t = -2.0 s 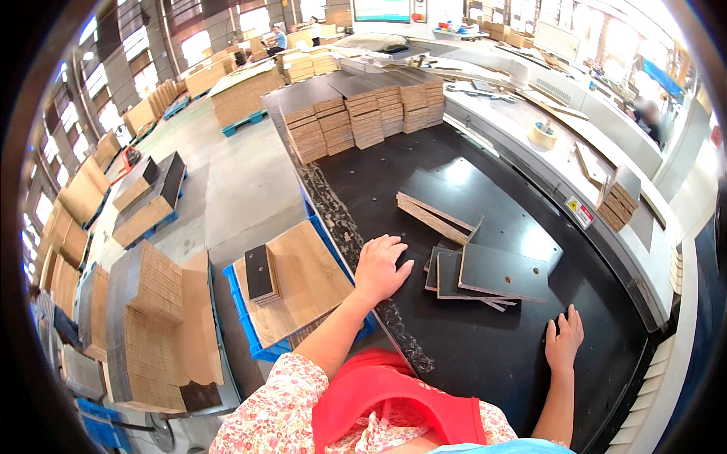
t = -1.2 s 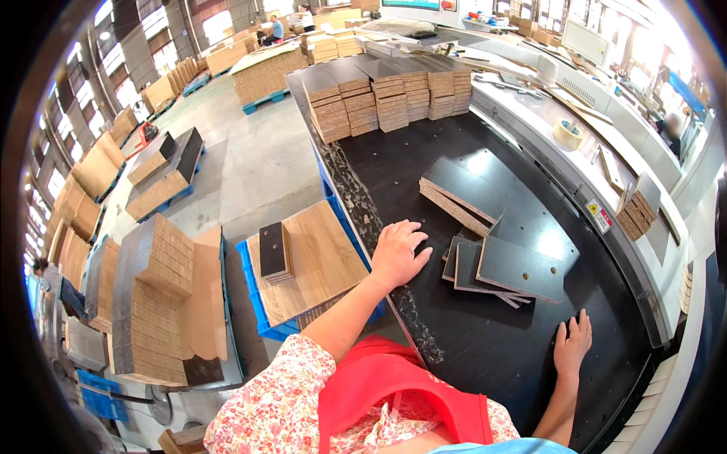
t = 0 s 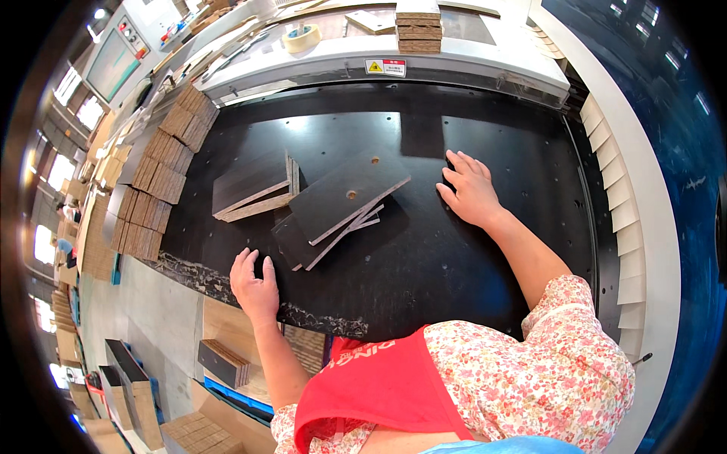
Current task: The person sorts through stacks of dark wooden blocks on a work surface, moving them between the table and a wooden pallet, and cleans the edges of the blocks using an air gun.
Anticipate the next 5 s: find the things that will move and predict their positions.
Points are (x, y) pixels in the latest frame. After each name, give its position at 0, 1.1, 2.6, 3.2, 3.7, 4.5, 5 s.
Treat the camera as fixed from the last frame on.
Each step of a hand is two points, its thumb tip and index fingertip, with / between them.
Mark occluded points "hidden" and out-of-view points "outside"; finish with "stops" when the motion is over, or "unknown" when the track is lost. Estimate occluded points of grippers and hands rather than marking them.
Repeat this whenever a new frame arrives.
dark wooden panel with two drilled holes: hidden hidden (390, 95) (345, 187) stops
plain dark wooden panel: (251, 185) (251, 185) (251, 185) (251, 185) (251, 178) (440, 112) (484, 155)
left hand: (266, 260)/(255, 253) (246, 254)/(221, 255) (248, 248)/(224, 250) (259, 243)/(233, 247) (256, 251)/(232, 254) (249, 251)/(225, 252) (245, 253)/(220, 253)
right hand: (441, 187)/(446, 173) (433, 187)/(434, 173) (422, 113)/(416, 105) (288, 163)/(279, 144) (252, 183)/(254, 158) (468, 77)/(411, 91) (508, 130)/(460, 132)

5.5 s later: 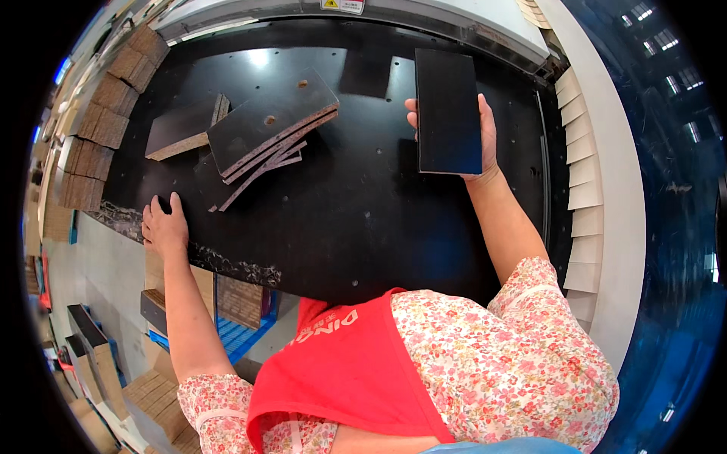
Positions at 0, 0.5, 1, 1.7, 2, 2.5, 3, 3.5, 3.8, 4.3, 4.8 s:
plain dark wooden panel: (448, 111) (463, 110) (401, 160) (402, 161) (463, 87) (453, 86) (490, 70) (522, 70) stops
right hand: (481, 93)/(426, 84) (497, 93)/(445, 85) (410, 188)/(408, 159) (388, 193)/(389, 154) (458, 63)/(456, 60) (481, 109)/(479, 110) (479, 82)/(486, 84) (514, 78)/(524, 83) (492, 68)/(522, 83) (500, 68)/(516, 84) (503, 65)/(516, 84)

